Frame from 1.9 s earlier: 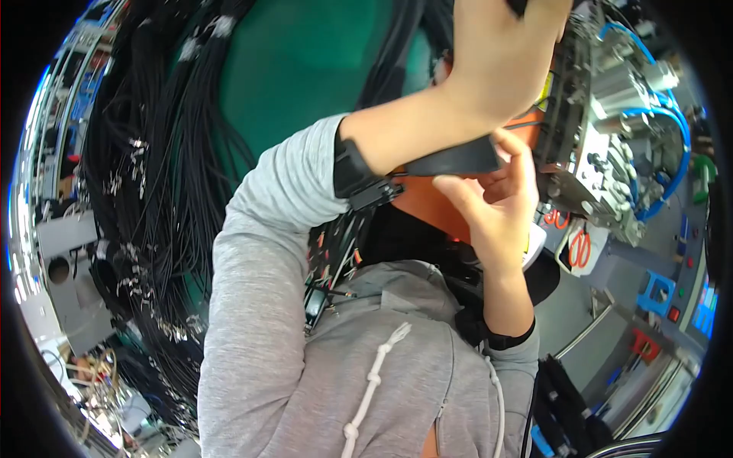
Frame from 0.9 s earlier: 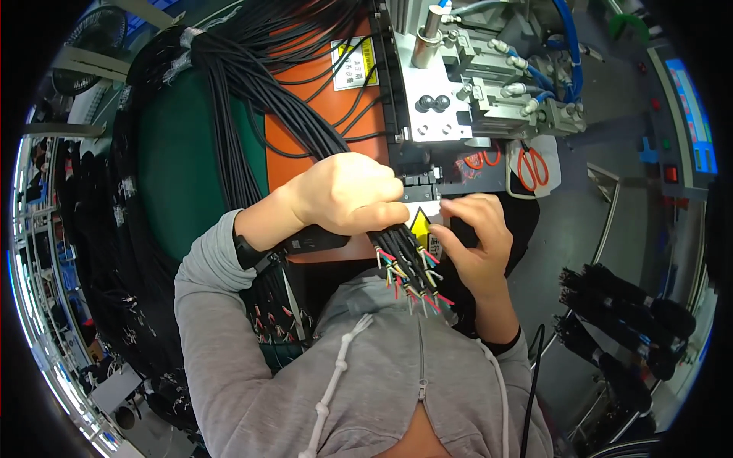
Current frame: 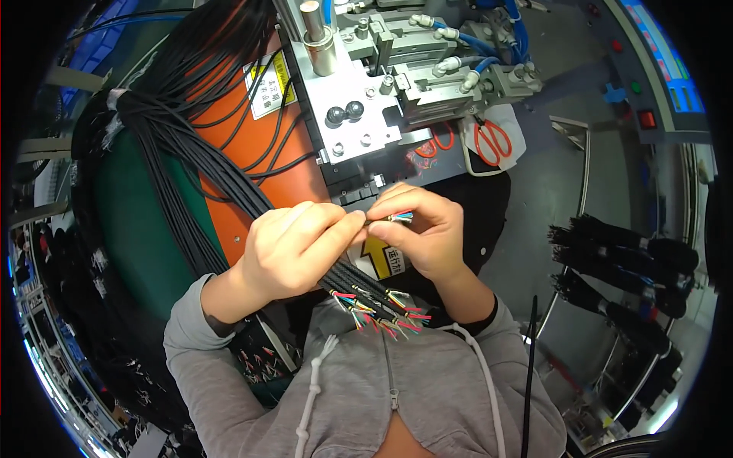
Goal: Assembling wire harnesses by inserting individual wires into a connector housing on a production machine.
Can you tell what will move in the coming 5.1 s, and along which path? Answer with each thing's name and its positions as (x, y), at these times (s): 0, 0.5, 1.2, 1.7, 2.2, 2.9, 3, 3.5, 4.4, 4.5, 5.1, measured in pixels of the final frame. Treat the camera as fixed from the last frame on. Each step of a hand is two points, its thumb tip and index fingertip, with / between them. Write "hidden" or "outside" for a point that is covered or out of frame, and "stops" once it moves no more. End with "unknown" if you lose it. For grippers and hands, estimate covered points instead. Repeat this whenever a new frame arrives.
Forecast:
bundle of black cables with colored wire ends: (235, 185) (239, 182) (249, 191) (250, 195) (250, 191) (226, 180) (225, 176) (235, 177) (248, 187) stops
left hand: (352, 237)/(356, 219) (355, 225)/(353, 203) (354, 229)/(373, 203) (353, 217)/(379, 188) (356, 212)/(373, 186) (363, 231)/(364, 212) (363, 230)/(366, 210) (367, 217)/(363, 196) (359, 225)/(380, 199) (360, 218)/(384, 193) (353, 211)/(373, 187)
right hand: (369, 229)/(376, 211) (369, 216)/(390, 204) (402, 215)/(408, 208) (397, 180)/(403, 182) (392, 186)/(400, 188) (406, 248)/(404, 237) (408, 249)/(407, 238) (377, 208)/(384, 189) (399, 195)/(409, 193) (397, 186)/(407, 186) (393, 183)/(398, 183)

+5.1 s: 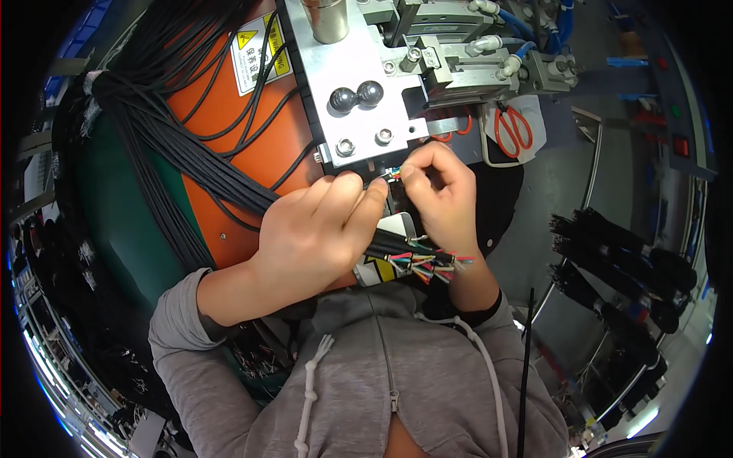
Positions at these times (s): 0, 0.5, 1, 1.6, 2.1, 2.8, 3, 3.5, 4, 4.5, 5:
bundle of black cables with colored wire ends: (227, 183) (224, 190) (223, 184) (225, 182) (225, 182) (222, 189) (221, 185) (221, 186) (210, 182) (196, 175) (209, 186)
left hand: (354, 207)/(380, 181) (338, 213)/(347, 191) (363, 231)/(371, 202) (374, 225)/(368, 202) (360, 225)/(367, 201) (352, 221)/(378, 182) (351, 209)/(387, 181) (354, 210)/(383, 182) (343, 212)/(364, 187) (365, 229)/(376, 205) (370, 228)/(371, 199)
right hand: (402, 174)/(408, 175) (400, 184)/(409, 177) (387, 234)/(409, 200) (392, 225)/(404, 191) (407, 208)/(417, 197) (404, 177)/(412, 180) (402, 172)/(409, 173) (401, 172)/(406, 175) (395, 163)/(400, 165) (424, 241)/(428, 232) (379, 221)/(393, 200)

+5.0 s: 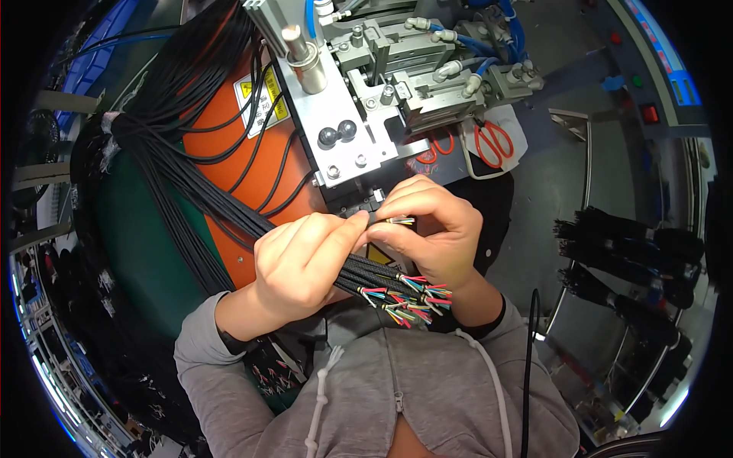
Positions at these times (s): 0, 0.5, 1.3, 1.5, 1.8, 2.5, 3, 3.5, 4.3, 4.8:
left hand: (364, 239)/(360, 213) (366, 237)/(360, 217) (355, 239)/(379, 202) (351, 238)/(373, 201) (355, 230)/(366, 202) (354, 232)/(366, 206) (369, 237)/(367, 213) (368, 242)/(356, 234) (356, 245)/(369, 223) (360, 239)/(383, 217)
right hand: (370, 232)/(379, 212) (370, 227)/(384, 207) (391, 194)/(399, 196) (393, 193)/(399, 195) (386, 196)/(393, 196) (408, 240)/(407, 232) (384, 232)/(391, 212) (377, 227)/(388, 218) (396, 214)/(405, 211) (400, 215)/(406, 212)

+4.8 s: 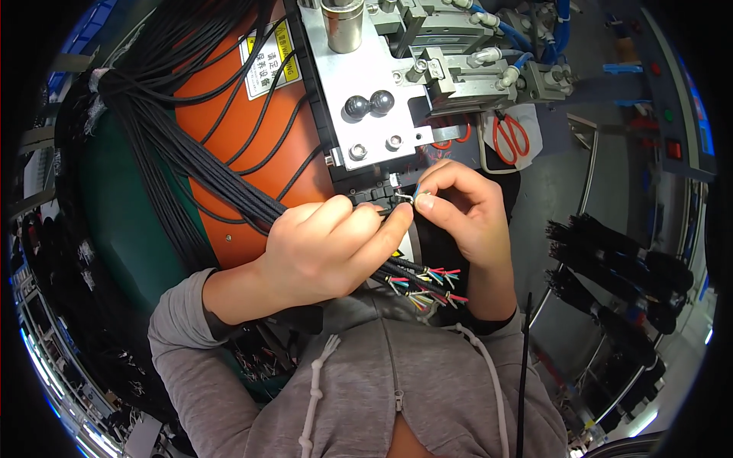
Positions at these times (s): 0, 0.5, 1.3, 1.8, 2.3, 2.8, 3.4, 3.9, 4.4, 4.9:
bundle of black cables with colored wire ends: (231, 192) (233, 200) (224, 195) (227, 189) (231, 188) (235, 196) (235, 197) (224, 188) (209, 185) (224, 187)
left hand: (370, 226)/(401, 206) (361, 220)/(382, 186) (349, 216)/(358, 194) (373, 232)/(381, 206) (369, 229)/(381, 203) (364, 226)/(394, 196) (358, 215)/(386, 184) (352, 215)/(369, 191) (382, 227)/(391, 203) (377, 220)/(374, 201)
right hand: (416, 204)/(422, 202) (407, 180)/(414, 180) (409, 209)/(418, 200) (392, 229)/(409, 204) (408, 199)/(423, 193) (412, 185)/(422, 186) (403, 179)/(410, 181) (401, 175)/(411, 170) (420, 212)/(434, 200) (391, 210)/(415, 191)

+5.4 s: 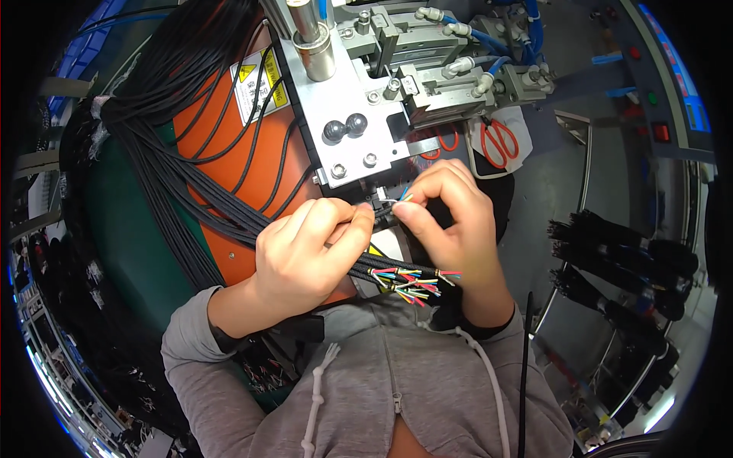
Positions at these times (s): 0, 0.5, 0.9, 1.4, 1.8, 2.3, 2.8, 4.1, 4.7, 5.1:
left hand: (351, 233)/(364, 209) (352, 236)/(380, 201) (348, 232)/(374, 197) (336, 230)/(344, 205) (372, 243)/(381, 213) (365, 238)/(365, 219) (367, 245)/(372, 223) (348, 232)/(378, 200) (339, 231)/(348, 209) (366, 241)/(374, 214)
right hand: (395, 207)/(414, 201) (397, 191)/(404, 191) (393, 190)/(400, 192) (400, 198)/(407, 193) (410, 224)/(424, 214) (382, 245)/(403, 208) (387, 232)/(399, 212) (396, 192)/(404, 196) (390, 187)/(398, 184) (397, 234)/(402, 218)

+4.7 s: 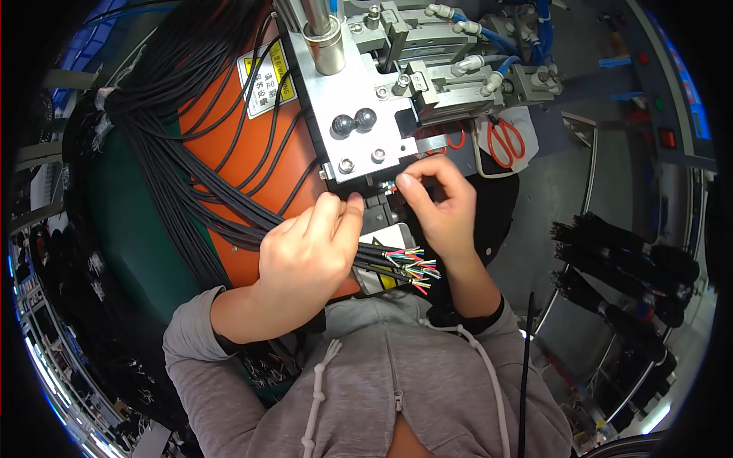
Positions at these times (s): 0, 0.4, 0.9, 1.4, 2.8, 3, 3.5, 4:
bundle of black cables with colored wire ends: (238, 213) (232, 203) (233, 206) (240, 205) (228, 209) (205, 141) (230, 143) (203, 136)
looped black cord: hidden hidden hidden hidden hidden (502, 354) (462, 321) (466, 320)
left hand: (346, 226)/(355, 205) (373, 238)/(383, 210) (369, 226)/(367, 208) (363, 241)/(385, 213) (308, 217)/(329, 201) (275, 193)/(294, 170) (263, 171)/(271, 151) (259, 167)/(265, 141)
right hand: (398, 183)/(406, 181) (404, 231)/(410, 215) (392, 203)/(405, 194) (412, 226)/(419, 222) (463, 221)/(463, 220) (493, 315)/(489, 314) (456, 326)/(454, 319) (451, 325)/(453, 319)

